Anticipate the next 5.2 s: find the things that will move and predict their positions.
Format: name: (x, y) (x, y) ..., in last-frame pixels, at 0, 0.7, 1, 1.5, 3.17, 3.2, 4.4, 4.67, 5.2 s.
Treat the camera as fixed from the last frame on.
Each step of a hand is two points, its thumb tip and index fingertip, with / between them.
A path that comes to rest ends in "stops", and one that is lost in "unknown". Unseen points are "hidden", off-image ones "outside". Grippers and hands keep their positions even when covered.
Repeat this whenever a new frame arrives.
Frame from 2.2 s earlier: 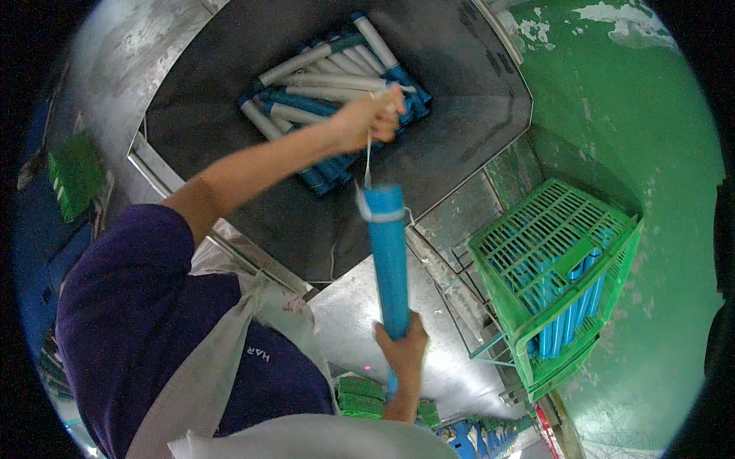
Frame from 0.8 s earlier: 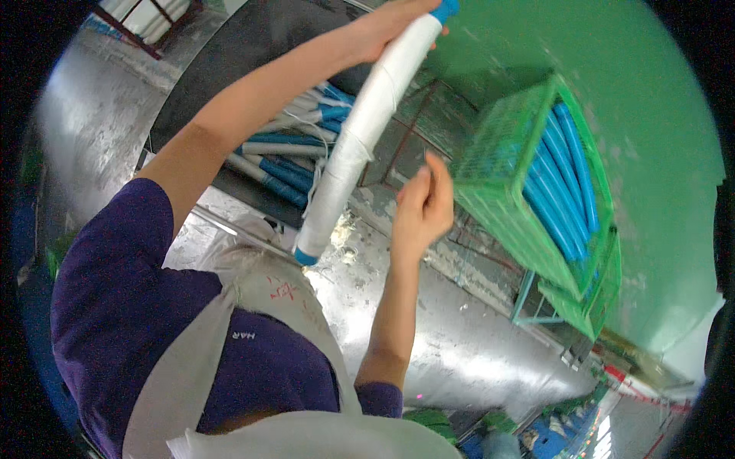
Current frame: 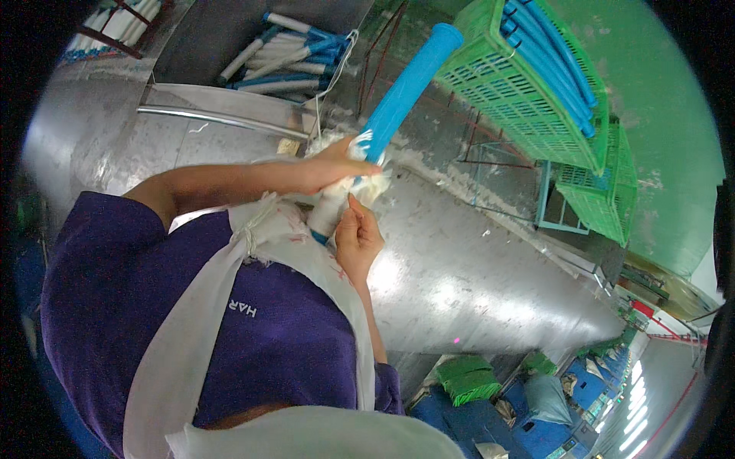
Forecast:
blue bobbin with white yarn: (377, 135) (453, 156) (453, 229) (396, 197) (409, 113) (421, 112) (540, 54) (540, 54) hidden
blue bobbin with white yarn: (288, 32) (288, 32) (288, 32) (288, 32) (288, 32) (288, 32) outside (373, 45) (370, 122)
left hand: (386, 154)/(380, 135) (405, 190)/(427, 141) (375, 209)/(410, 184) (424, 79)/(407, 61) (298, 14)/(306, 19) (285, 16)/(293, 21) outside outside (409, 85)/(402, 92)
right hand: (350, 205)/(350, 192) (444, 191)/(442, 163) (478, 239)/(479, 232) (372, 210)/(378, 208) (418, 98)/(429, 79) (436, 100)/(447, 81) (413, 55)/(419, 45) (414, 45)/(414, 37) (363, 182)/(363, 171)

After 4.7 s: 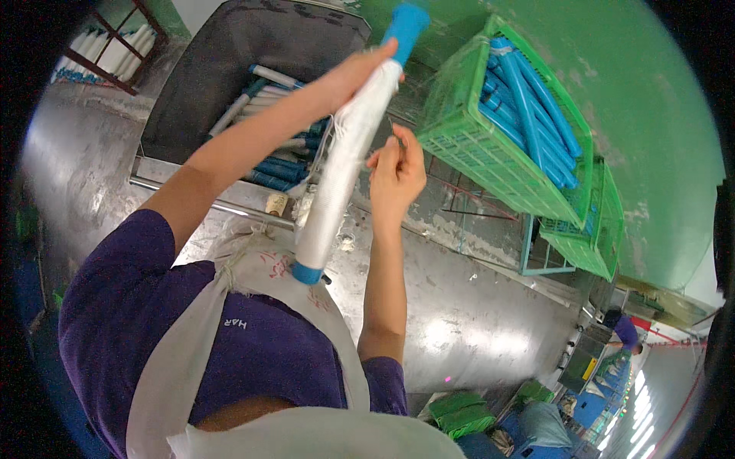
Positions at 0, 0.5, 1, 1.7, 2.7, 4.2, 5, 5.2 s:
blue bobbin with white yarn: (351, 140) (350, 236) (335, 174) (442, 316) (337, 176) hidden hidden hidden
teal bobbin with white yarn: (237, 108) (237, 108) (237, 108) (237, 108) (237, 108) (248, 144) (350, 189) (335, 200)
left hand: (398, 45)/(402, 80) (386, 193)/(381, 191) (354, 176)/(350, 151) (367, 263)/(376, 223) (349, 110)/(347, 97) (252, 109)/(254, 116) (355, 159)/(362, 165) (354, 190)/(353, 178)
right hand: (392, 143)/(392, 131) (344, 283)/(344, 271) (366, 309)/(369, 290) (437, 322)/(452, 319) (341, 234)/(342, 238) (380, 166)/(388, 156) (362, 200)/(362, 190) (328, 273)/(328, 261)

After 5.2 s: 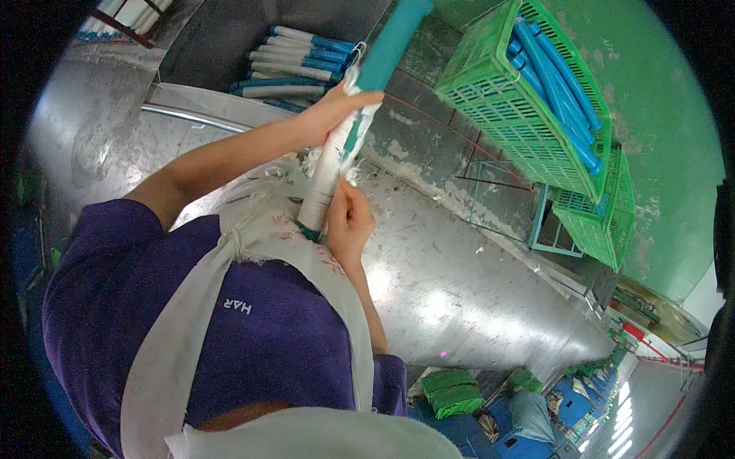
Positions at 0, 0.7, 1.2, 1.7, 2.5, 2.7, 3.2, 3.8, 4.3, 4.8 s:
teal bobbin with white yarn: (356, 120) (445, 203) (453, 267) (397, 205) (568, 213) (608, 136) hidden hidden (563, 67) (563, 67)
blue plastic bobbin tube: (276, 81) (276, 81) (276, 81) (276, 81) (276, 81) (276, 81) (276, 81) (309, 12) (553, 73) (603, 101)
blue bobbin with white yarn: (283, 89) (283, 89) (283, 89) (283, 89) (283, 89) (283, 89) (283, 89) outside (387, 27) (389, 94)
left hand: (378, 103)/(377, 98) (394, 219)/(417, 187) (375, 204)/(387, 172) (413, 120)/(399, 86) (376, 124)/(392, 108) (324, 67)/(327, 56) (290, 103)/(308, 86) outside (422, 9)/(418, 2) (479, 6)/(478, 22)
right hand: (342, 187)/(343, 174) (435, 218)/(444, 192) (446, 275)/(463, 272) (366, 228)/(375, 229) (535, 221)/(554, 219) (596, 136)/(614, 130) (457, 114)/(473, 104) (292, 79)/(311, 65) (501, 64)/(492, 69) (404, 136)/(417, 125)

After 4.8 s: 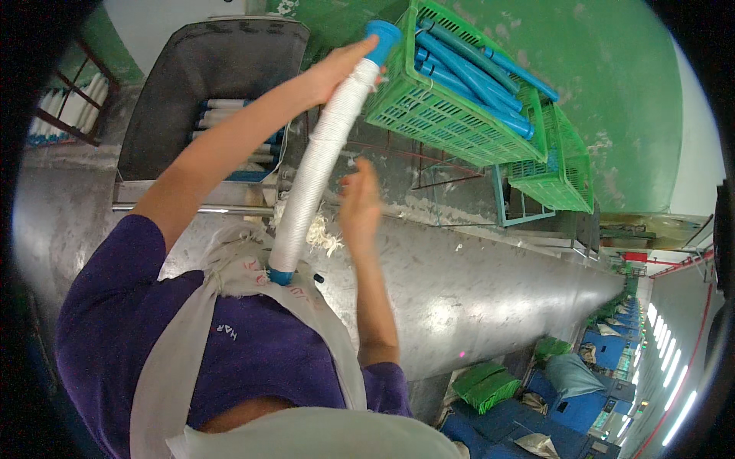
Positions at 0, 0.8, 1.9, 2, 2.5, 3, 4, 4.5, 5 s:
blue bobbin with white yarn: (325, 143) (314, 195) (427, 272) (427, 274) (357, 249) (355, 263) (496, 191) hidden hidden
blue bobbin with white yarn: hidden hidden hidden hidden (224, 185) (224, 185) (224, 185) (224, 185) (201, 112)
left hand: (376, 40)/(380, 52) (323, 185)/(325, 185) (324, 247)/(342, 217) (334, 242)/(337, 207) (360, 180)/(346, 158) (351, 196)/(341, 186) (320, 189)/(330, 175) (232, 199)/(238, 190) (210, 108)/(203, 93)
right hand: (347, 177)/(356, 163) (316, 258)/(313, 246) (430, 282)/(439, 271) (424, 282)/(436, 274) (354, 280)/(361, 282) (359, 290)/(366, 286) (495, 228)/(514, 216) (426, 148)/(437, 142) (351, 175)/(351, 162)

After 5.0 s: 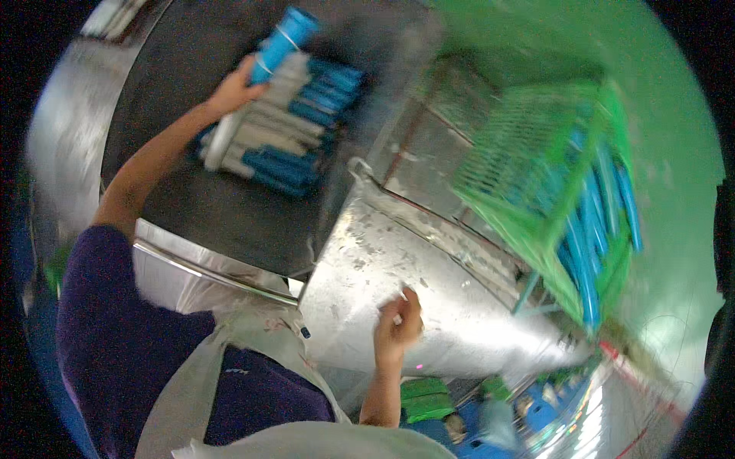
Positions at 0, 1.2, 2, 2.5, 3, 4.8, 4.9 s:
blue bobbin with white yarn: (253, 83) (351, 306) (399, 366) (360, 354) (374, 357) (357, 360) (360, 357)
left hand: (263, 88)/(260, 61) (353, 334)/(358, 321) (335, 319)/(362, 300) (400, 336)/(398, 297) (405, 327)/(397, 290) (392, 319)/(392, 283) (393, 320)/(393, 285)
right hand: (396, 299)/(403, 285) (325, 357)/(325, 350) (404, 378)/(409, 378) (343, 365)/(347, 358) (349, 374)/(356, 368) (344, 376)/(349, 366) (342, 369)/(355, 360)

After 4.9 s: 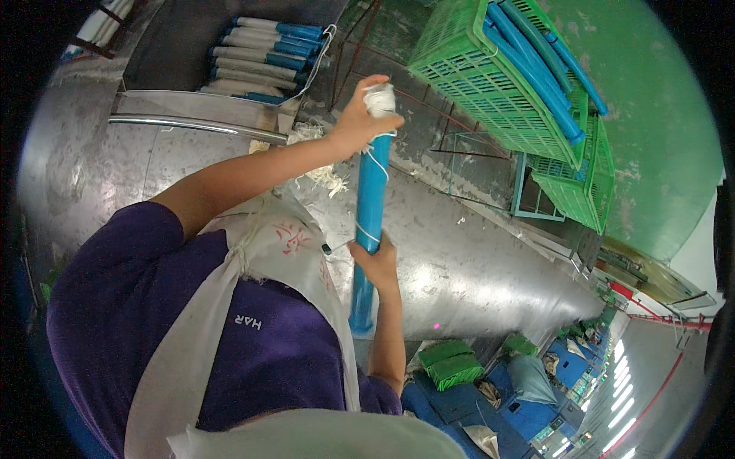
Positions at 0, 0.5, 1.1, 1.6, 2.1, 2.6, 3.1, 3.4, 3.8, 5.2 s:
blue bobbin with white yarn: (370, 209) (358, 221) (400, 221) (564, 228) hidden hidden hidden hidden hidden hidden
blue bobbin with white yarn: hidden hidden hidden (241, 100) (241, 100) (241, 105) (284, 19) (326, 81) (302, 112) (369, 175)
left hand: (397, 125)/(385, 79) (387, 120)/(381, 103) (377, 104)/(373, 103) (338, 158)/(346, 141) (264, 62)/(265, 55) (232, 113)/(238, 101) outside/(295, 3) (338, 41)/(342, 60) (312, 117)/(308, 115) (400, 100)/(387, 81)
right hand: (351, 245)/(365, 235) (351, 255)/(341, 248) (393, 249)/(414, 241) (550, 253)/(568, 258) (552, 51)/(568, 44) (398, 112)/(407, 105) (316, 57)/(316, 44) (330, 100)/(328, 90) (308, 191)/(307, 180) (359, 213)/(353, 207)

